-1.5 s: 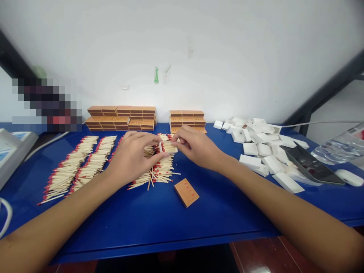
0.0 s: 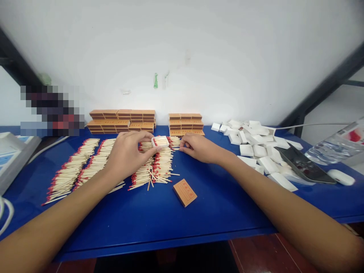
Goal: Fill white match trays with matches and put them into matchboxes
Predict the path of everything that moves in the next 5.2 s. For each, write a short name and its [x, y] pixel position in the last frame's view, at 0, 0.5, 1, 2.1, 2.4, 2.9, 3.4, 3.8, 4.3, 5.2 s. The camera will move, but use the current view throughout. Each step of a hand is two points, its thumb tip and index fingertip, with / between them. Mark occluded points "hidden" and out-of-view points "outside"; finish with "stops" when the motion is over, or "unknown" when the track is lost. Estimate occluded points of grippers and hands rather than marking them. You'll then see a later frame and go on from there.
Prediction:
white match tray: [160, 142] [160, 141] [161, 142] [160, 141] [160, 141] [160, 142] [160, 143] [161, 144] [166, 148] [161, 143]
few red-tipped matches: hidden hidden hidden [174, 147] [174, 148] [175, 148] [174, 148] [178, 136] [167, 144] hidden
left hand: [163, 147]/[154, 141] [163, 147]/[154, 141] [163, 147]/[154, 141] [161, 147]/[153, 139] [161, 147]/[153, 140] [161, 147]/[153, 139] [162, 148]/[154, 140] [163, 150]/[156, 141] [168, 155]/[161, 146] [164, 148]/[155, 141]
right hand: [182, 148]/[183, 150] [182, 148]/[182, 149] [182, 147]/[183, 149] [179, 147]/[179, 148] [180, 147]/[179, 148] [180, 147]/[181, 148] [180, 147]/[181, 149] [185, 136]/[186, 138] [175, 144]/[175, 147] [183, 145]/[183, 147]

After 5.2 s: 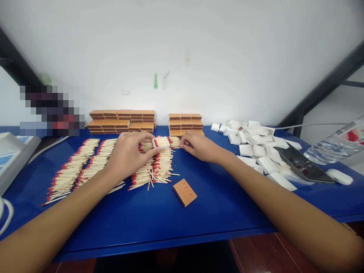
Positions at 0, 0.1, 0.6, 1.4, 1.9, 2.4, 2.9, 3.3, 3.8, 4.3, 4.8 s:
white match tray: [161, 143] [161, 141] [162, 141] [161, 143] [167, 149] [161, 142] [162, 143] [161, 142] [164, 148] [169, 152] [168, 151]
few red-tipped matches: [176, 147] [178, 147] [178, 147] [177, 149] [167, 146] hidden hidden hidden hidden hidden hidden
few red-tipped matches: hidden hidden hidden hidden hidden hidden [177, 149] [174, 148] [171, 143] [168, 147] hidden
left hand: [165, 148]/[155, 141] [164, 148]/[155, 142] [164, 149]/[155, 142] [162, 147]/[155, 140] [169, 156]/[162, 145] [163, 147]/[155, 140] [164, 148]/[155, 140] [164, 148]/[156, 141] [165, 153]/[159, 145] [171, 159]/[164, 150] [170, 158]/[163, 148]
right hand: [183, 145]/[183, 147] [184, 144]/[184, 146] [184, 145]/[185, 147] [183, 148]/[185, 150] [174, 146]/[175, 147] [181, 146]/[181, 147] [182, 148]/[185, 150] [180, 147]/[181, 149] [179, 142]/[180, 144] [174, 148]/[175, 149] [174, 147]/[176, 149]

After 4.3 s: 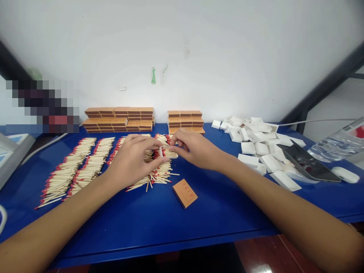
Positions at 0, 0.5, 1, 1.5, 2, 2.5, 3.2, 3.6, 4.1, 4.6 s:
white match tray: [168, 152] [167, 151] [162, 143] [162, 143] [162, 144] [162, 143] [165, 148] [163, 146] stops
few red-tipped matches: hidden hidden hidden [177, 145] [179, 148] [179, 148] [168, 149] hidden hidden hidden
left hand: [170, 159]/[163, 149] [169, 158]/[162, 148] [165, 149]/[157, 140] [163, 150]/[155, 141] [163, 149]/[155, 141] [164, 150]/[156, 141] [169, 155]/[161, 146] [166, 151]/[158, 143] stops
right hand: [173, 148]/[174, 148] [174, 146]/[176, 148] [181, 139]/[181, 140] [182, 144]/[184, 146] [188, 149]/[189, 150] [186, 148]/[187, 149] [174, 149]/[177, 151] [184, 142]/[183, 143] [186, 147]/[188, 149] [182, 145]/[183, 148]

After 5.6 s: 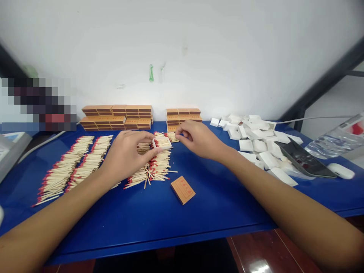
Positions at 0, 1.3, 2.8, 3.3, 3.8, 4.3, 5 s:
white match tray: [162, 143] [159, 140] [162, 144] [161, 143] [161, 144] [161, 143] [157, 137]
few red-tipped matches: hidden [175, 143] [167, 139] [165, 141] [165, 142] hidden hidden
left hand: [164, 150]/[155, 142] [160, 146]/[152, 139] [164, 151]/[156, 142] [163, 151]/[155, 140] [162, 151]/[155, 141] [163, 150]/[156, 142] [159, 143]/[151, 139]
right hand: [179, 136]/[179, 139] [181, 142]/[181, 143] [174, 137]/[177, 139] [174, 140]/[175, 143] [173, 141]/[174, 144] [173, 140]/[173, 144] [181, 142]/[183, 143]

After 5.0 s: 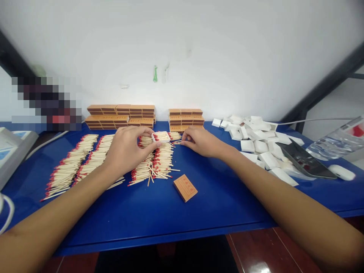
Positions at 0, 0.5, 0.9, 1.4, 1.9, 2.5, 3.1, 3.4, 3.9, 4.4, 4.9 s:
white match tray: [161, 137] [161, 140] [162, 139] [161, 140] [162, 141] [167, 145] [161, 138] [161, 140] [161, 140] [163, 141] [167, 147]
few red-tipped matches: [177, 143] [181, 143] [178, 145] [177, 145] [181, 141] [169, 142] hidden hidden hidden hidden hidden
few red-tipped matches: hidden hidden hidden hidden hidden hidden [176, 144] [177, 143] [176, 142] [175, 134] [167, 142]
left hand: [163, 143]/[155, 139] [163, 144]/[155, 139] [164, 144]/[155, 139] [163, 144]/[155, 139] [163, 147]/[155, 140] [167, 152]/[160, 142] [163, 144]/[155, 139] [165, 146]/[155, 140] [165, 145]/[155, 140] [165, 147]/[156, 142] [170, 154]/[163, 145]
right hand: [183, 143]/[185, 144] [188, 143]/[189, 145] [185, 146]/[184, 146] [186, 145]/[185, 147] [188, 140]/[190, 142] [177, 142]/[177, 144] [181, 145]/[182, 147] [183, 144]/[184, 145] [183, 142]/[184, 144] [182, 136]/[184, 138] [175, 143]/[175, 145]

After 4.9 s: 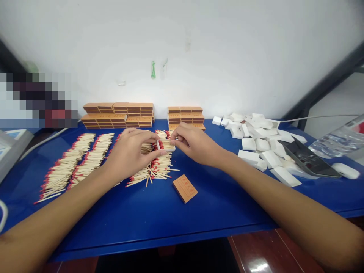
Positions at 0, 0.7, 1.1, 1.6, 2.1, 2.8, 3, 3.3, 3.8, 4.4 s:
white match tray: [166, 146] [161, 138] stops
few red-tipped matches: hidden [178, 140] [173, 145] [186, 143] [188, 145] [182, 146] [184, 146] stops
left hand: [168, 152]/[161, 143] [163, 144]/[155, 138] stops
right hand: [174, 141]/[174, 143] [184, 139]/[184, 138] [179, 145]/[182, 147] [191, 140]/[184, 139] [195, 144]/[197, 146] [186, 146]/[179, 143] [185, 147]/[187, 145] [189, 146]/[191, 143] stops

